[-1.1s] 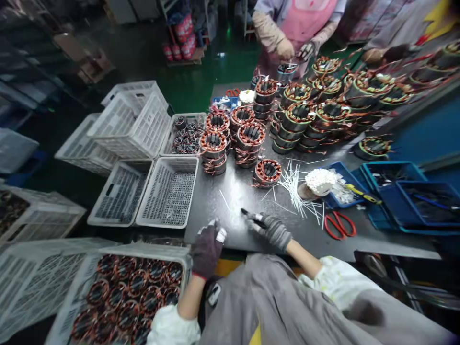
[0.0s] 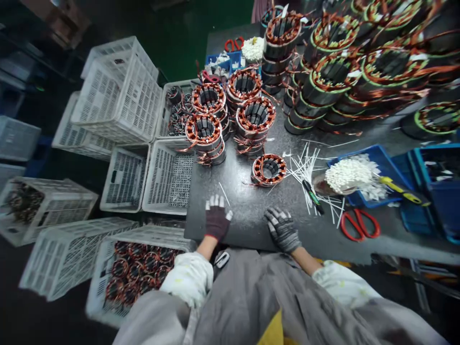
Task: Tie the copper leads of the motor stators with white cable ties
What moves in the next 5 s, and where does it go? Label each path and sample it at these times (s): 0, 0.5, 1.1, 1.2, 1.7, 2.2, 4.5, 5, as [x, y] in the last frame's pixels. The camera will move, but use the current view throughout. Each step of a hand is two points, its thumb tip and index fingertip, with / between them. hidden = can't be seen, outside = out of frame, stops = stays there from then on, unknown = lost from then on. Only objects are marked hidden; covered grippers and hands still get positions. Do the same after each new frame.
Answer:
copper-wound motor stator: [269, 170] [271, 164] [255, 179] [245, 190] [225, 201] [227, 213] hidden hidden
copper-wound motor stator: hidden hidden hidden hidden [208, 174] [210, 188] hidden hidden
copper-wound motor stator: hidden hidden hidden hidden hidden hidden [129, 294] [78, 306]
left hand: [233, 208]/[226, 195] [281, 185]/[284, 167] [266, 195]/[260, 186] [256, 204]/[251, 195] [214, 181]/[208, 179] [220, 204]/[215, 195] unknown
right hand: [271, 221]/[266, 213] [257, 219]/[251, 211] [278, 181]/[282, 168] [277, 181]/[280, 168] [245, 212]/[242, 201] [242, 197]/[238, 184] [143, 289]/[145, 277] [118, 306]/[117, 300]

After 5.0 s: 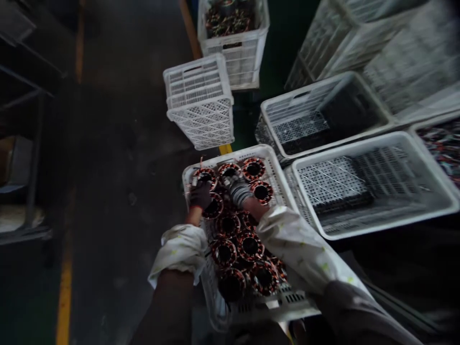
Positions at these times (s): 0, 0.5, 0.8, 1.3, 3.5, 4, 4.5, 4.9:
copper-wound motor stator: hidden hidden hidden outside hidden hidden [293, 286] [241, 212]
right hand: [220, 208]/[219, 198] outside unknown

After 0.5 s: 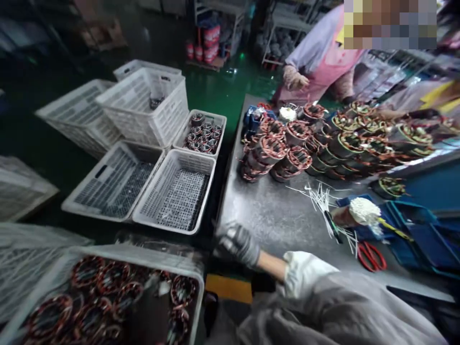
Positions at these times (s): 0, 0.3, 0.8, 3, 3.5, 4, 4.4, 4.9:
copper-wound motor stator: hidden [272, 125] [266, 128] hidden hidden [83, 284] [87, 282] [87, 282]
copper-wound motor stator: hidden [281, 141] [257, 152] hidden hidden [113, 289] stops
copper-wound motor stator: hidden [293, 157] [278, 160] hidden hidden [175, 331] [103, 340] hidden
left hand: [179, 264]/[179, 262] [267, 175]/[268, 163] [259, 144]/[262, 136] unknown
right hand: [224, 242]/[218, 238] [291, 159]/[293, 153] [277, 164]/[281, 158] unknown

